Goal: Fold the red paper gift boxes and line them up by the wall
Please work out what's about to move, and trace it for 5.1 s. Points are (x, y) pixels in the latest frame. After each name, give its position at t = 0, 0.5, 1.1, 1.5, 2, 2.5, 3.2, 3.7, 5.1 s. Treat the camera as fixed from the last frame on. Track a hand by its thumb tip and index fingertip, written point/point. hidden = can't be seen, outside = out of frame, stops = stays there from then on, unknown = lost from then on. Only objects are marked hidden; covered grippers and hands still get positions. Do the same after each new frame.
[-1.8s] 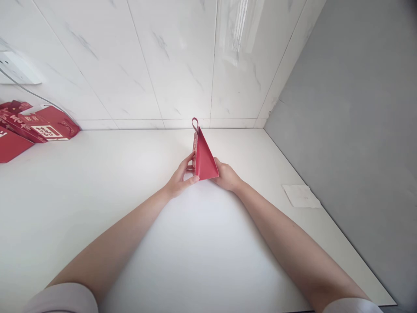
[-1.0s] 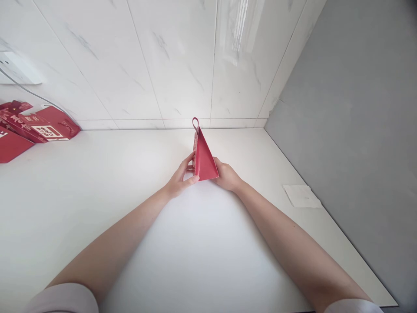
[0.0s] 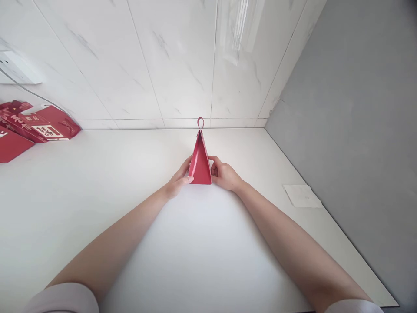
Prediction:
red floral gift box with red loop handle: (200, 162) (198, 162) (191, 162) (189, 162) (198, 166) (197, 164) (197, 163) (192, 155) (193, 152)
left hand: (194, 176)/(200, 156) (186, 168)/(195, 155) (170, 152)/(190, 152) (166, 152)/(188, 155) (176, 156)/(191, 155) (175, 155)/(192, 155) (177, 155)/(187, 151) (173, 154)/(188, 150) (186, 161)/(194, 152)
right hand: (209, 176)/(206, 159) (207, 177)/(205, 167) (207, 170)/(206, 154) (206, 171)/(204, 152) (206, 174)/(214, 145) (202, 179)/(214, 145) (202, 179)/(212, 146) (203, 175)/(201, 153) (205, 172)/(191, 169)

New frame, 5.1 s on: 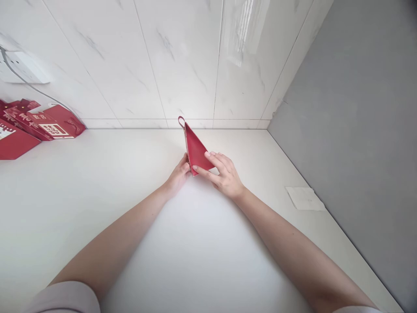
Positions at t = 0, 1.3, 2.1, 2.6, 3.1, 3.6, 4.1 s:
red floral gift box with red loop handle: (197, 152) (191, 156) (183, 156) (184, 154) (219, 174) (232, 199) (262, 258)
left hand: (189, 161)/(197, 152) (184, 160)/(195, 151) (166, 152)/(191, 149) (174, 157)/(193, 151) (196, 175)/(196, 155) (179, 167)/(189, 160) (267, 295)/(238, 250)
right hand: (208, 172)/(194, 168) (203, 186)/(206, 155) (208, 171)/(204, 155) (223, 157)/(219, 147) (241, 148)/(216, 156) unknown

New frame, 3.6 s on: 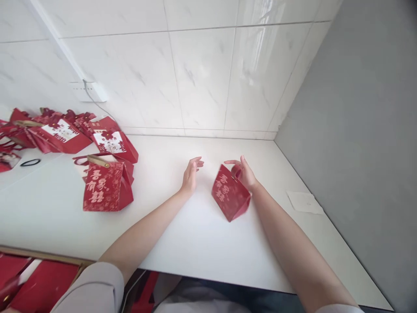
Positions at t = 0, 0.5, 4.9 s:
red floral gift box with red loop handle: (233, 189) (249, 222) hidden
left hand: (194, 162)/(202, 159) (253, 253)/(231, 210) unknown

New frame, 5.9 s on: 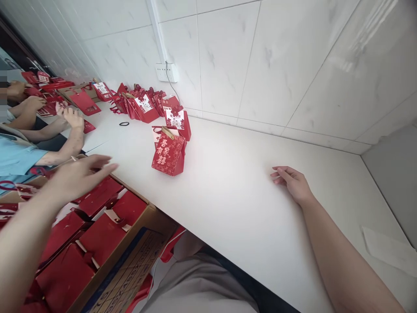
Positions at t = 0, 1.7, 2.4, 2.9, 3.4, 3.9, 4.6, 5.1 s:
red floral gift box with gold handle: (169, 154) (169, 154) (169, 154) (229, 170) (242, 159) (262, 132) (258, 132) (258, 130)
bride-and-groom cartoon gift box: hidden hidden (197, 121) (274, 122) (315, 122) (315, 122) (301, 126) (305, 149)
red gift box with white label: (177, 123) (177, 123) (187, 112) (229, 115) stops
red gift box with gold lettering: hidden hidden hidden (269, 107) (294, 106) stops
right hand: (278, 168)/(274, 170) (235, 186)/(246, 158) (227, 188)/(240, 157) (251, 165)/(275, 151) (235, 172)/(254, 150) (259, 163)/(259, 152) (289, 147)/(281, 148) (300, 164)/(285, 164)

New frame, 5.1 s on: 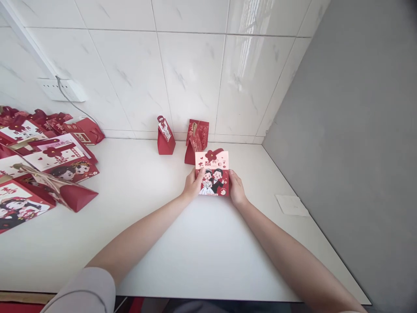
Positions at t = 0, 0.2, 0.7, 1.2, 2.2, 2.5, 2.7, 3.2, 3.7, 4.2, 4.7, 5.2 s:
bride-and-groom cartoon gift box: (212, 174) (214, 178) (216, 165) (223, 165) (218, 158) stops
right hand: (230, 171)/(221, 173) (220, 178)/(220, 170) (225, 175)/(219, 168) (230, 159)/(227, 159) (226, 171)/(220, 168) stops

